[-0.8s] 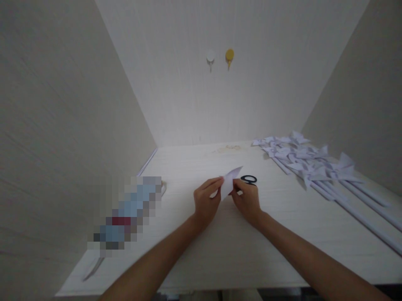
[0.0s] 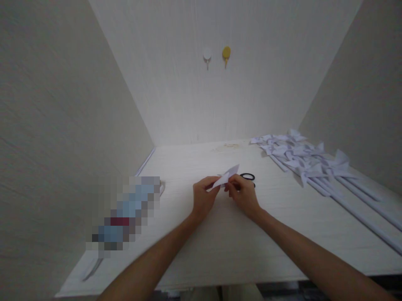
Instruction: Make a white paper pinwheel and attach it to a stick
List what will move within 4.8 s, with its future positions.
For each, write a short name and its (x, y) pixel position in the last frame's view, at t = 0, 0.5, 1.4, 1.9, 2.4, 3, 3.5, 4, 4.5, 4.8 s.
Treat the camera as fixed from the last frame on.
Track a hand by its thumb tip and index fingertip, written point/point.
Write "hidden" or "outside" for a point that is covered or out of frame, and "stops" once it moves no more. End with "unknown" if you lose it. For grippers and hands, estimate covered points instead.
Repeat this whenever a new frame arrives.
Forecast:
right hand: (227, 183)/(228, 187) (226, 183)/(227, 188) (228, 182)/(228, 188) (226, 182)/(227, 188) (226, 182)/(228, 188) (226, 184)/(228, 189) (226, 183)/(228, 189) (224, 183)/(226, 186) (223, 183)/(221, 182) (227, 182)/(224, 184)

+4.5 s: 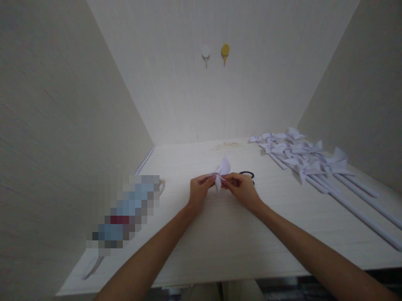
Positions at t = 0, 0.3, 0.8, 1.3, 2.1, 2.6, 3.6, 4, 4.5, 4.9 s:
right hand: (222, 181)/(220, 180) (227, 180)/(223, 182) (227, 181)/(226, 187) stops

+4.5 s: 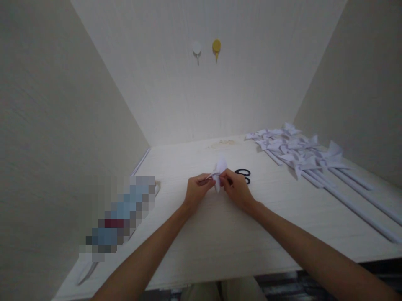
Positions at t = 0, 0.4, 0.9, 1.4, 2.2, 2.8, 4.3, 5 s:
left hand: (216, 181)/(219, 177) (213, 180)/(216, 177) (215, 183)/(218, 179) (214, 181)/(218, 177) (214, 181)/(217, 180) (212, 179)/(216, 179) (213, 181)/(212, 175) (212, 180)/(210, 179)

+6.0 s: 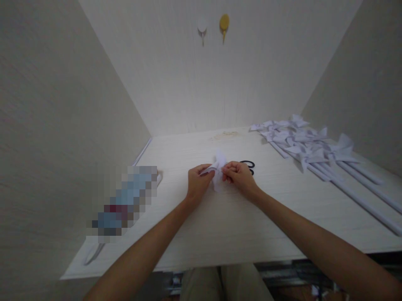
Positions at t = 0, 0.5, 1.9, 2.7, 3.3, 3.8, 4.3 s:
left hand: (214, 172)/(216, 168) (217, 171)/(217, 169) (214, 172)/(216, 169) (216, 175)/(220, 171) (216, 170)/(220, 166) (216, 171)/(219, 176) (218, 175)/(221, 178)

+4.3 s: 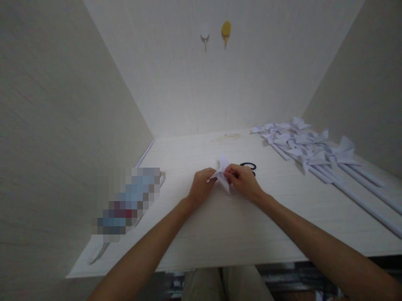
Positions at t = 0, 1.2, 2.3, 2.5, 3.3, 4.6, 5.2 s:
white paper pinwheel: (221, 174) (220, 171) (217, 170) (216, 171) (218, 171) (203, 159) (208, 163)
left hand: (220, 176)/(222, 180) (219, 173)/(217, 181) (215, 172)/(213, 181) (217, 173)/(213, 182) (218, 175)/(219, 181) (206, 164)/(208, 164) (212, 167)/(212, 166)
right hand: (226, 174)/(226, 179) (227, 169)/(227, 172) (227, 169)/(225, 171) (223, 172)/(222, 174) (229, 167)/(227, 171) (242, 157)/(240, 159) (237, 159)/(236, 163)

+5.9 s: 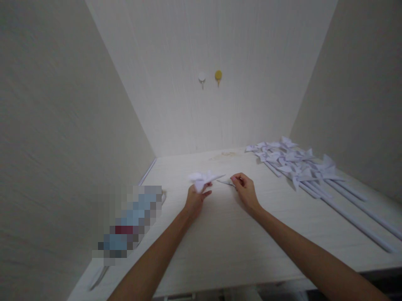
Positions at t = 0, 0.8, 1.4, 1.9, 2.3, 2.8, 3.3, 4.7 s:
white paper pinwheel: (204, 180) (209, 184) (216, 190) (218, 191) (219, 189) (222, 186) (223, 184) (233, 178)
white paper stick: (146, 174) (146, 174) (146, 174) (146, 174) (146, 174) (155, 164) (157, 166) (215, 213)
left hand: (208, 184)/(209, 183) (214, 189)/(213, 189) (217, 193)/(216, 197) (219, 193)/(217, 197) (217, 192)/(215, 189) (158, 171)/(157, 172) (154, 173)/(152, 171) (218, 196)/(215, 185)
right hand: (233, 178)/(232, 181) (218, 194)/(218, 194) (221, 189)/(221, 187) (219, 195)/(220, 190) (220, 191)/(221, 188) (223, 186)/(224, 182) (223, 186)/(224, 181) (232, 181)/(233, 177)

